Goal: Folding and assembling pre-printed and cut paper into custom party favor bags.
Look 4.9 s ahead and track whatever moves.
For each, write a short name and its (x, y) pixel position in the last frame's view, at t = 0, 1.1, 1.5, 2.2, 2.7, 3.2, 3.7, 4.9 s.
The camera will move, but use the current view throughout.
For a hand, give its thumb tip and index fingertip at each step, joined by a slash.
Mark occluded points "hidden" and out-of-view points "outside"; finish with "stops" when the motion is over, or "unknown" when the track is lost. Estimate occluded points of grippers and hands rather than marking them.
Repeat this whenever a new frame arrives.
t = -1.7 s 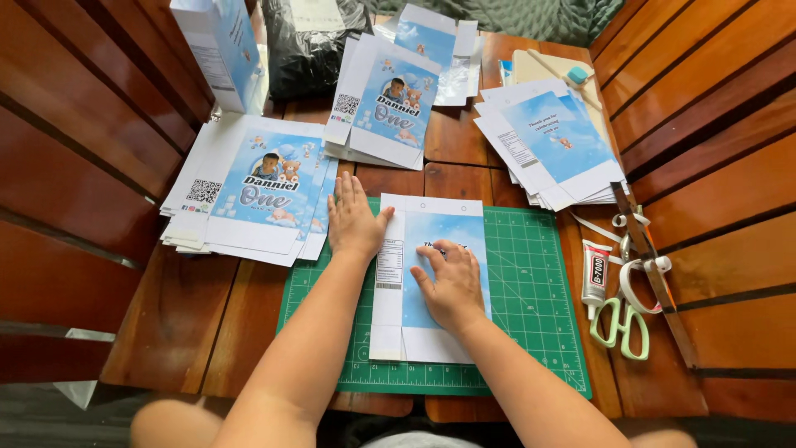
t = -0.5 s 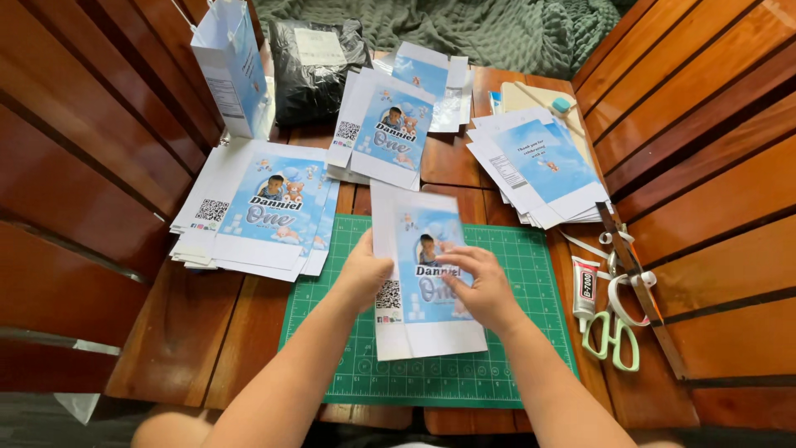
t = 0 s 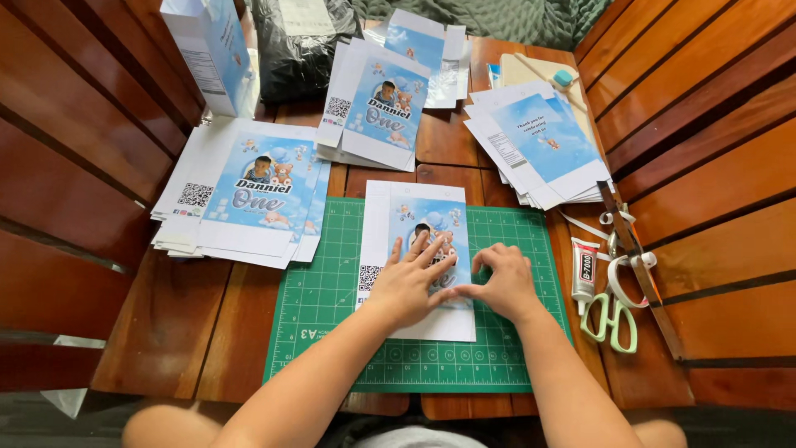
left hand: (457, 292)/(457, 258) (450, 291)/(448, 251) (449, 294)/(440, 246) (438, 290)/(441, 246) (437, 290)/(440, 244) (441, 292)/(443, 247) (439, 291)/(441, 247) (398, 255)/(398, 225)
right hand: (453, 291)/(476, 274) (446, 209)/(473, 221) (443, 255)/(475, 258) (447, 235)/(476, 244) (445, 211)/(466, 226) (452, 299)/(480, 298) (453, 253)/(481, 257) (411, 264)/(428, 264)

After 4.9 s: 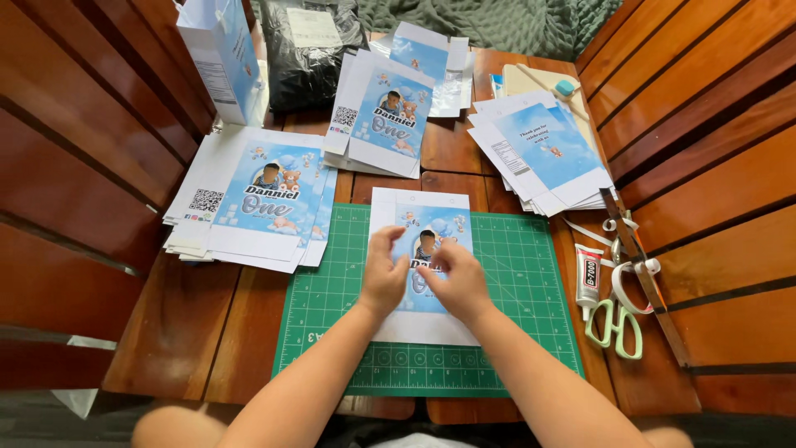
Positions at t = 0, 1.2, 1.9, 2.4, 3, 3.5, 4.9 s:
blue printed paper favor bag: (422, 265) (422, 266) (424, 267) (422, 266) (423, 265) (424, 267) (458, 220)
left hand: (404, 259)/(404, 230) (383, 318)/(373, 266) (382, 322)/(365, 254) (383, 317)/(371, 263) (385, 316)/(372, 264) (404, 272)/(375, 255) (450, 288)/(370, 182)
right hand: (416, 268)/(433, 269) (369, 208)/(402, 203) (372, 306)/(403, 289) (375, 214)/(406, 213) (379, 274)/(414, 258) (458, 238)/(472, 240) (485, 257)/(520, 199)

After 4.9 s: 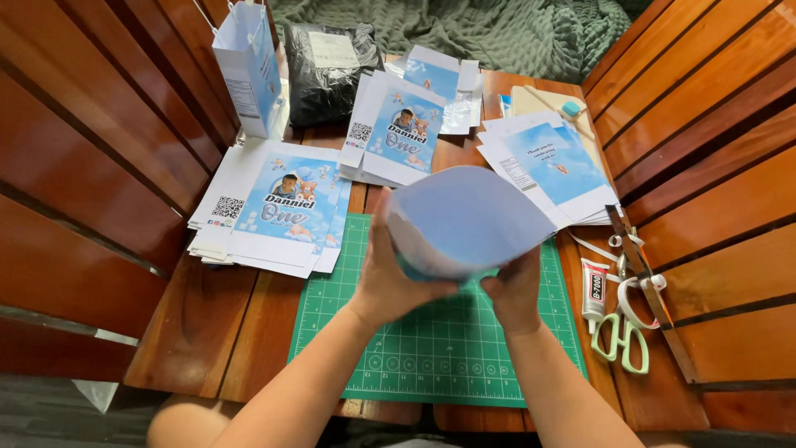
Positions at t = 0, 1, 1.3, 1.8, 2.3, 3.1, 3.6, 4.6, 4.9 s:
blue printed paper favor bag: (463, 230) (524, 291) (526, 301) (460, 231) (445, 268) (446, 270) (461, 254) (390, 125) (391, 132)
blue printed paper favor bag: (394, 128) (394, 128) (394, 128) (394, 128) (394, 128) (399, 110) (353, 222) (391, 276) (390, 274)
left hand: (454, 295)/(381, 193) (497, 358)/(484, 267) (494, 375)/(479, 279) (427, 206)/(405, 173) (365, 162)/(341, 143) (369, 122)/(357, 123) (302, 258)/(291, 234) (353, 317)/(337, 278) (352, 315)/(336, 278)
right hand: (488, 266)/(523, 212) (503, 254)/(548, 208) (510, 240)/(564, 191) (518, 209)/(547, 183) (482, 267)/(498, 239) (484, 289)/(477, 259) (491, 281)/(498, 240) (418, 148)/(437, 128) (431, 158)/(429, 147)

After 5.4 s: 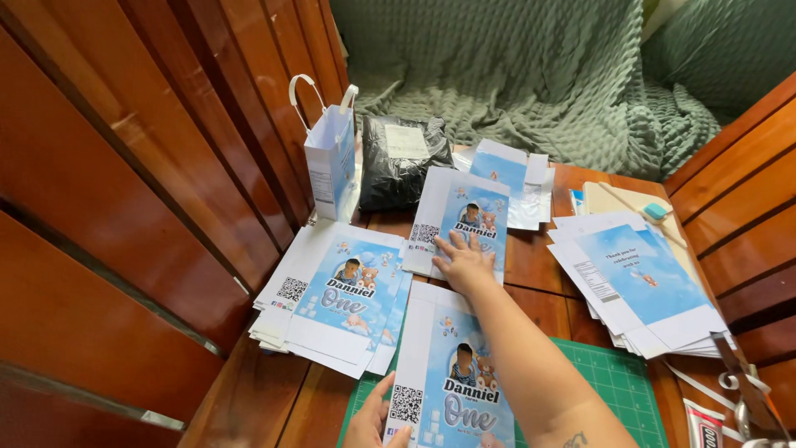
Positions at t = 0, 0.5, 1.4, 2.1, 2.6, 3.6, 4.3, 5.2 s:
blue printed paper favor bag: (453, 380) (460, 387) (501, 403) stops
left hand: (409, 426)/(392, 375) (412, 420)/(400, 371) outside/(534, 429) outside/(534, 427) outside/(533, 428) outside/(534, 427) outside/(534, 429) (511, 427)/(506, 401)
right hand: (434, 257)/(435, 237) (490, 292)/(487, 281) outside/(576, 437) (543, 342)/(579, 354) (539, 415)/(579, 420) (544, 339)/(575, 351) outside (509, 358)/(520, 360)

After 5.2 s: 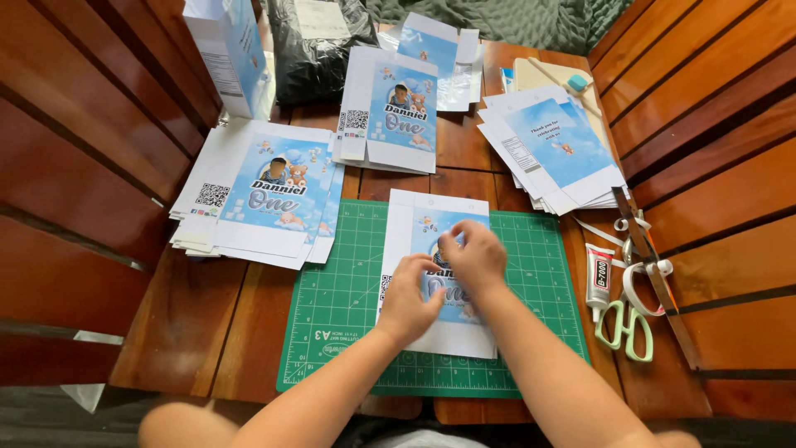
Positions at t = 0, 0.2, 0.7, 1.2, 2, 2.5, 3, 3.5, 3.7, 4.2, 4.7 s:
metal ruler: (655, 276) (655, 276) (655, 276) (655, 276) (655, 276) (655, 276) (655, 276) (655, 276) (655, 276) (655, 276) (650, 253)
left hand: (444, 290)/(439, 271) (411, 307)/(403, 285) (395, 330)/(371, 302) (394, 329)/(370, 307) (395, 331)/(371, 303) (397, 328)/(370, 303) (399, 327)/(376, 299) (399, 252)/(374, 261) (401, 251)/(377, 255) (391, 256)/(382, 251) (382, 289)/(390, 259)
right hand: (442, 237)/(453, 237) (423, 268)/(435, 256) (377, 304)/(411, 269) (389, 210)/(421, 201) (382, 312)/(415, 284) (395, 207)/(425, 200) (387, 290)/(422, 269) (390, 314)/(424, 291) (393, 313)/(428, 291) (398, 313)/(425, 290) (673, 282)/(685, 269)

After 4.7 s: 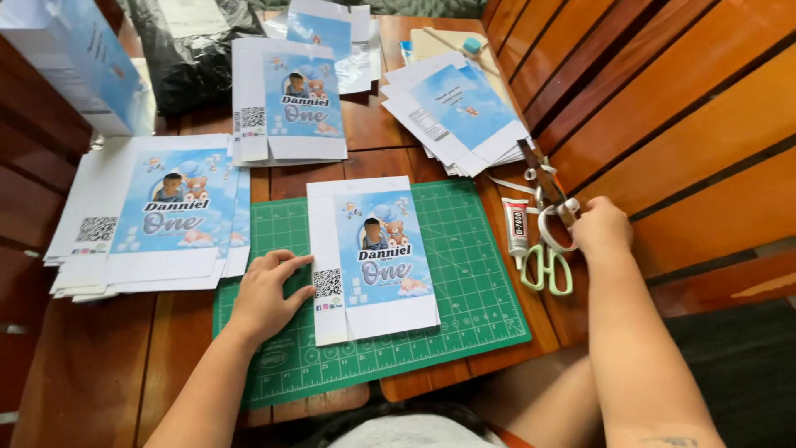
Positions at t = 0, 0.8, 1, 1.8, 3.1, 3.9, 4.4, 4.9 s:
orange pencil: hidden hidden hidden (533, 203) (369, 236) stops
metal ruler: (555, 199) (555, 195) (555, 197) (554, 226) stops
left hand: (309, 291)/(311, 259) (315, 290)/(310, 260) (314, 288)/(310, 258) (317, 289)/(312, 262) (316, 291)/(319, 277) stops
right hand: (580, 221)/(589, 207) (569, 219)/(579, 213) (562, 224)/(577, 215) (541, 199)/(544, 193) (338, 249)/(328, 248) stops

